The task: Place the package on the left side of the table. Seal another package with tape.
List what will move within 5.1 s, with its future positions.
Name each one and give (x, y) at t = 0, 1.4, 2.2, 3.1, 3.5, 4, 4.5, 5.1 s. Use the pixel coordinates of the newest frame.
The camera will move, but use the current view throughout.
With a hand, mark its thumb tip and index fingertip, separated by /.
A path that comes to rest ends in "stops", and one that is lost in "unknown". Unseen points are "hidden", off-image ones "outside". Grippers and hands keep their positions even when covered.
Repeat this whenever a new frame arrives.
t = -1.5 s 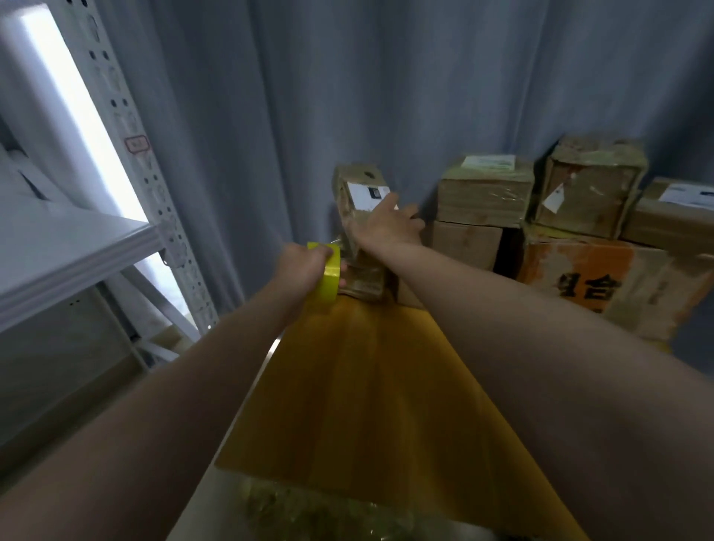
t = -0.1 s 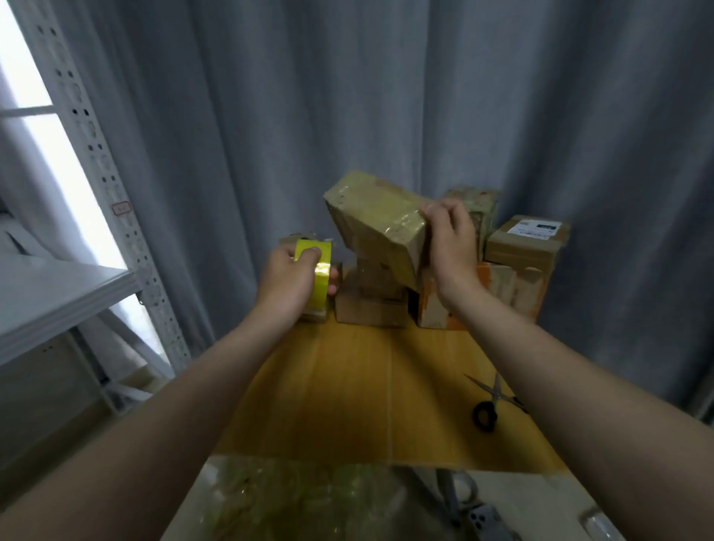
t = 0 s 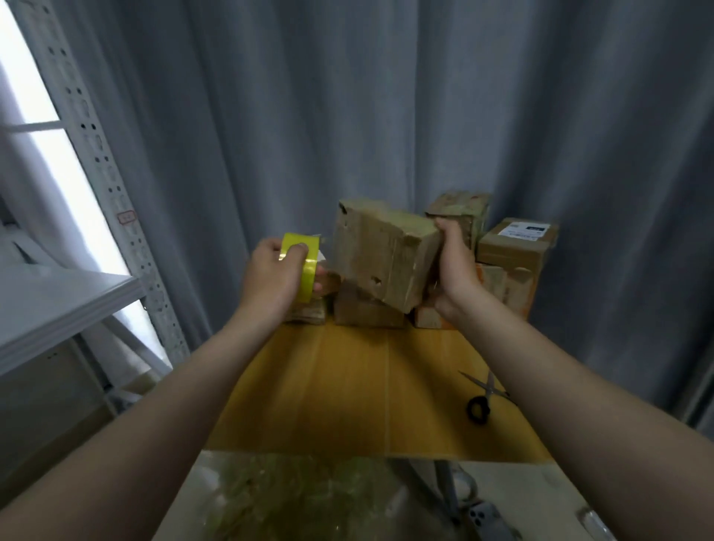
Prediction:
yellow tape roll: (300, 265) (376, 326) (376, 322) (392, 340) (410, 368) (426, 359) (434, 426) (425, 486)
flat taped cardboard box: (385, 254) (395, 373) stops
left hand: (300, 247)/(306, 252) (384, 333)/(374, 310) (403, 335)/(385, 336) (415, 321)/(412, 315) (435, 341)/(422, 309) (438, 362)/(418, 328) (450, 411)/(419, 388) (441, 446)/(414, 421)
right hand: (435, 219)/(413, 232) (394, 308)/(399, 314) (405, 293)/(406, 300) (403, 311)/(405, 306) (431, 297)/(428, 317) (422, 319)/(432, 330) (417, 323)/(427, 342) (404, 318)/(414, 342)

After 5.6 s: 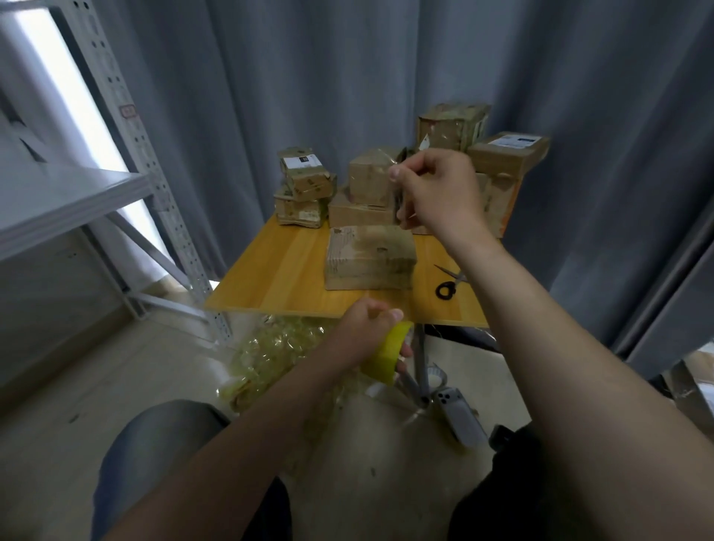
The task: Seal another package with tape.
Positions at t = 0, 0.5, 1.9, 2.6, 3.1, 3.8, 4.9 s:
yellow tape roll: (386, 351) (384, 352) (386, 320) (371, 326) (342, 339) (343, 338) (350, 346)
left hand: (399, 314)/(389, 309) (406, 305)/(398, 315) (381, 269)/(379, 256) (374, 271)/(373, 244) (361, 287)/(372, 256) (366, 287)/(368, 263) (359, 303)/(358, 266)
right hand: (396, 165)/(397, 182) (401, 154)/(401, 167) (382, 195)/(383, 203) (379, 214)/(384, 217) (387, 239)/(397, 249) (366, 254)/(370, 245) (368, 232)/(378, 255)

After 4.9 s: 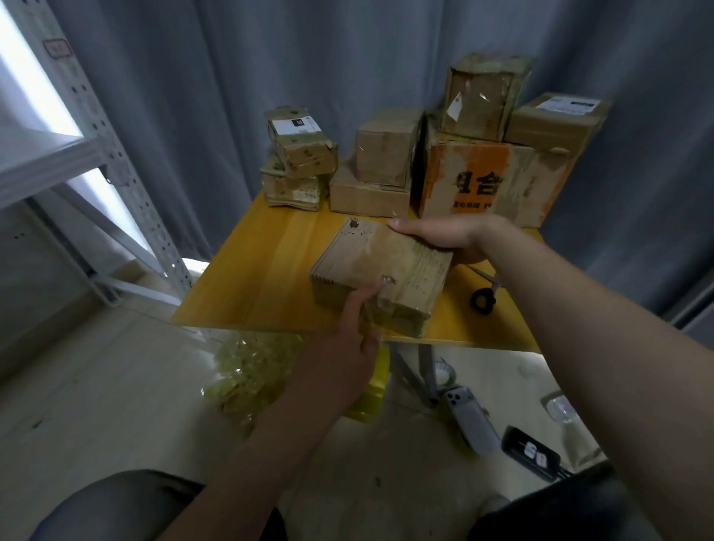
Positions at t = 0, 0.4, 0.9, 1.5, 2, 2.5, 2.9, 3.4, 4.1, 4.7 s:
yellow tape roll: (369, 385) (369, 391) (371, 385) (378, 386) (421, 372) (409, 370) (395, 393) (399, 390) (405, 326) (396, 311)
flat taped cardboard box: (382, 272) (381, 273) (381, 273) (373, 283) (377, 287) (377, 283) (376, 284) (375, 286) (368, 276) (369, 268)
left hand: (379, 325)/(379, 275) (376, 335)/(376, 283) (375, 330)/(376, 280) (385, 330)/(356, 272) (425, 323)/(355, 274) (365, 336)/(372, 253) (356, 349)/(366, 259) (355, 340)/(364, 254) (353, 295)/(362, 208) (366, 270)/(413, 251)
right hand: (387, 225)/(396, 252) (387, 224)/(389, 252) (375, 216)/(393, 220) (370, 269)/(389, 227) (417, 324)/(439, 375) (414, 341)/(402, 368) (397, 354)/(395, 402) (409, 383)/(386, 406) (414, 310)/(400, 338) (401, 286)/(386, 311)

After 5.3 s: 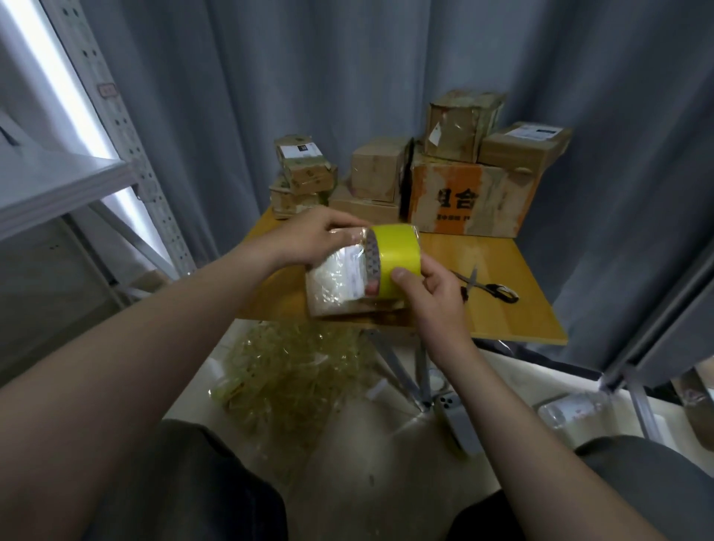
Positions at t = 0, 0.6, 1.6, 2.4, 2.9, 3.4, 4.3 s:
yellow tape roll: (393, 260) (375, 223) (388, 284) (377, 353) (377, 354) (377, 354) (387, 244)
flat taped cardboard box: (357, 270) (359, 274) (357, 276) (364, 284) (362, 288) (360, 290) (346, 280)
left hand: (362, 230)/(374, 222) (365, 292)/(360, 254) (362, 295)/(360, 255) (357, 308)/(356, 240) (360, 309)/(365, 246) (361, 308)/(361, 251) (354, 242)/(337, 244)
right hand: (398, 273)/(388, 267) (374, 213)/(368, 229) (371, 232)/(373, 265) (377, 322)/(407, 323) (348, 248)/(361, 242) (355, 247)/(370, 244) (394, 224)/(384, 251)

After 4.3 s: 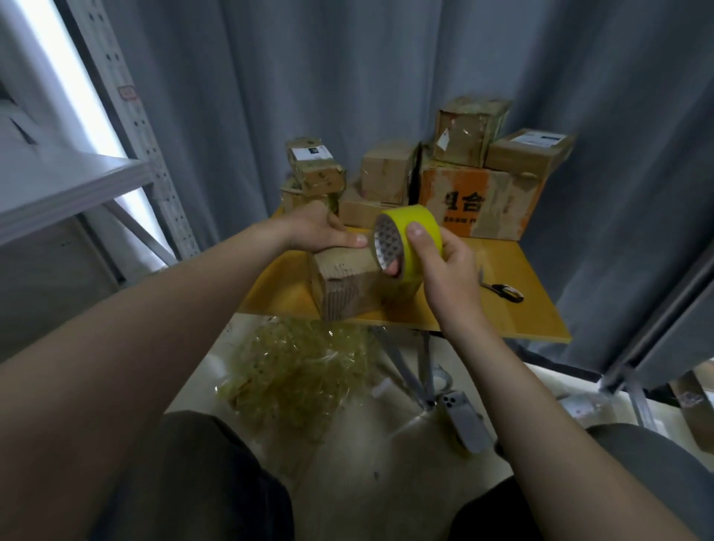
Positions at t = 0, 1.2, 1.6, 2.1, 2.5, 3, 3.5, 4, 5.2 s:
yellow tape roll: (405, 242) (401, 322) (397, 326) (397, 326) (397, 273) (394, 260) (387, 343) (387, 348) (382, 347)
flat taped cardboard box: (359, 278) (370, 269) (367, 273) (368, 272) (363, 276) (365, 288) (377, 282) stops
left hand: (369, 241)/(351, 243) (376, 274)/(360, 222) (367, 261)/(359, 254) (376, 268)/(364, 245) (366, 250)/(345, 255) (377, 309)/(370, 259) (376, 309)/(359, 243) (377, 306)/(362, 250) (391, 310)/(380, 318)
right hand: (411, 224)/(401, 248) (395, 306)/(395, 316) (340, 233)/(352, 214) (399, 245)/(425, 236) (382, 276)/(381, 284) (389, 241)/(382, 269) (383, 331)/(379, 342) (354, 262)/(362, 254) (377, 271)/(380, 256)

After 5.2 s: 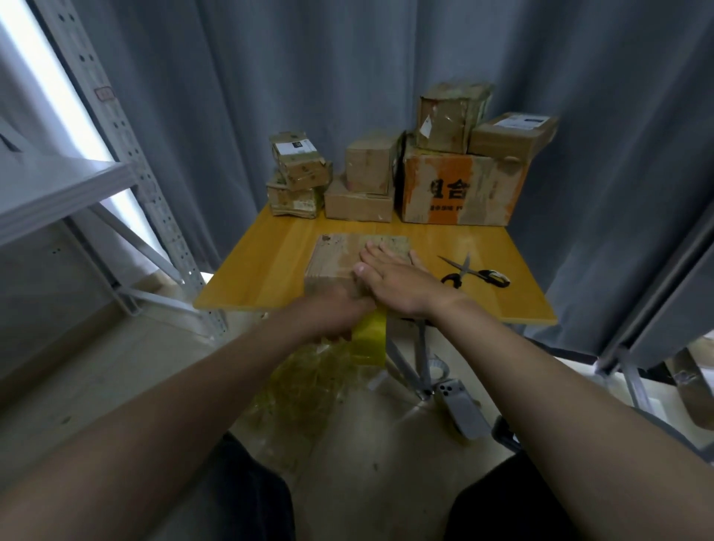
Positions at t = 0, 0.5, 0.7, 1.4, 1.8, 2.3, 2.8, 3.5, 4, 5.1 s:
yellow tape roll: (369, 338) (368, 357) (374, 354) (371, 357) (368, 357) (368, 354) (362, 357) (353, 362) (364, 337) (333, 313)
black-handled scissors: (470, 273) (470, 273) (465, 272) (451, 268) (451, 271) (459, 273) (430, 330) (419, 333) (482, 259) (475, 278)
left hand: (374, 300)/(365, 309) (386, 317)/(384, 329) (390, 313)/(386, 322) (380, 314)/(381, 325) (377, 320)/(378, 325) (381, 320)/(385, 324) (381, 321)/(382, 328) (377, 338)/(376, 348) (392, 303)/(398, 313) (349, 272)/(357, 274)
right hand: (359, 262)/(363, 247) (361, 259)/(361, 247) (447, 243)/(460, 241) (437, 256)/(489, 265) (447, 275)/(470, 285) (454, 287)/(445, 298) (430, 339)/(443, 340) (413, 355)/(418, 339) (452, 264)/(473, 272) (366, 278)/(372, 238)

